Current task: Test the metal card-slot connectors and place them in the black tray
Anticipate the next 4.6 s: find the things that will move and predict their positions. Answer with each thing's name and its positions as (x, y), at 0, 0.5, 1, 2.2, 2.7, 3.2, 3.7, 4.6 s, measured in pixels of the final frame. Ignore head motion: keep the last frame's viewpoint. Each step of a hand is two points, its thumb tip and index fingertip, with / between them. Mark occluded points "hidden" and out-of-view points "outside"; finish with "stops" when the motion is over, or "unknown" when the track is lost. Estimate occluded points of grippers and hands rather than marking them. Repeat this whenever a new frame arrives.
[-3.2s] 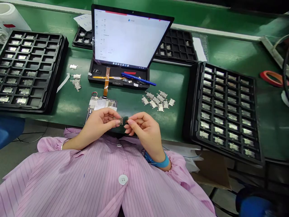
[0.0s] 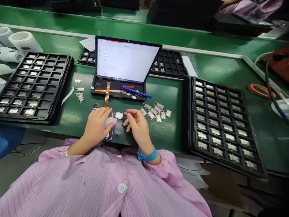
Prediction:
metal card-slot connector: (119, 115) (118, 115) (118, 115) (118, 115) (118, 115) (118, 115) (122, 115) (131, 115)
left hand: (115, 123)/(113, 110) (115, 124)/(115, 115) (114, 123)/(114, 115) (115, 124)/(114, 115) (115, 124)/(114, 116) (114, 123)/(114, 116) (117, 122)/(118, 115) (123, 111)/(128, 103)
right hand: (127, 114)/(126, 113) (121, 118)/(119, 119) (124, 120)/(118, 117) (128, 90)/(135, 74) (125, 103)/(125, 93) (120, 119)/(114, 116) (124, 120)/(121, 121) (135, 120)/(134, 124)

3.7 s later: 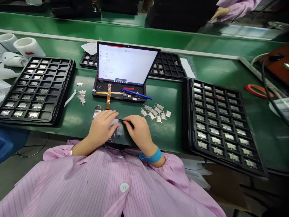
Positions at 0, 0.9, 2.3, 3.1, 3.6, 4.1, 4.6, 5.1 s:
metal card-slot connector: (124, 116) (132, 116) (139, 106) stops
metal card-slot connector: (83, 100) (83, 100) (118, 127) (118, 131) (121, 116) stops
small black card holder: hidden (134, 122) (127, 129) (123, 131) (125, 117) stops
left hand: (119, 123)/(119, 116) (125, 112)/(129, 104) (124, 132)/(124, 125) (122, 131)/(121, 124) (112, 121)/(115, 117) stops
right hand: (125, 121)/(123, 122) (136, 121)/(135, 124) (129, 128)/(131, 132) (120, 133)/(125, 136) (123, 115)/(125, 113) stops

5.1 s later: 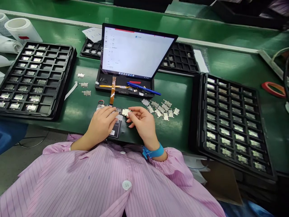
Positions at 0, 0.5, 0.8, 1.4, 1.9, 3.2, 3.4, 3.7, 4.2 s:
left hand: (116, 118)/(119, 113) (115, 118)/(120, 114) (121, 117)/(124, 112) (126, 114)/(129, 112) (125, 114)/(129, 111) (125, 115)/(129, 110) (124, 115)/(129, 110) (125, 115)/(130, 109) (117, 121)/(118, 112)

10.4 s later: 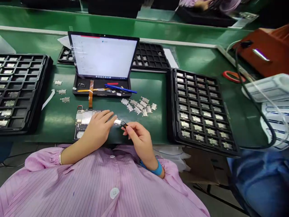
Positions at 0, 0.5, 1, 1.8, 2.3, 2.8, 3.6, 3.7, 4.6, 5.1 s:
metal card-slot connector: (118, 122) (124, 102) stops
metal card-slot connector: (65, 99) (65, 99) (70, 113) (107, 123) (107, 123) (106, 124) (105, 113) stops
small black card holder: (124, 124) (135, 111) (115, 123) (114, 121) (114, 122) (113, 125) (109, 113) stops
left hand: (109, 123)/(116, 118) (62, 104)/(64, 98) (73, 115)/(72, 110) (108, 124)/(110, 120) (111, 122)/(111, 117) (109, 124)/(109, 119) (94, 120)/(98, 115) stops
right hand: (126, 127)/(124, 132) (133, 112)/(131, 115) (116, 123)/(115, 127) (117, 121)/(118, 120) (117, 122)/(118, 122) (113, 124)/(115, 125) (106, 110)/(109, 111) stops

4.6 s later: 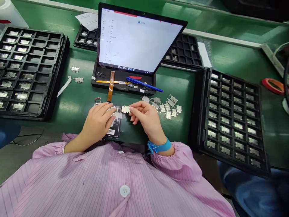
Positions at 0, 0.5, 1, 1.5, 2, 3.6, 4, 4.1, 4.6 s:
metal card-slot connector: (126, 109) (125, 109) (127, 110) (127, 110) (126, 110) (127, 115) (128, 115) (128, 116) (126, 111)
left hand: (113, 116)/(116, 110) (113, 116)/(118, 110) (124, 114)/(127, 106) (126, 111)/(128, 105) (119, 118)/(122, 111) unknown
right hand: (128, 108)/(130, 108) (128, 108)/(129, 108) (131, 108)/(129, 107) (130, 107)/(129, 107) (132, 107)/(131, 107) (126, 118)/(128, 112) (127, 119)/(129, 113) (127, 119)/(129, 113) (129, 113)/(129, 111)

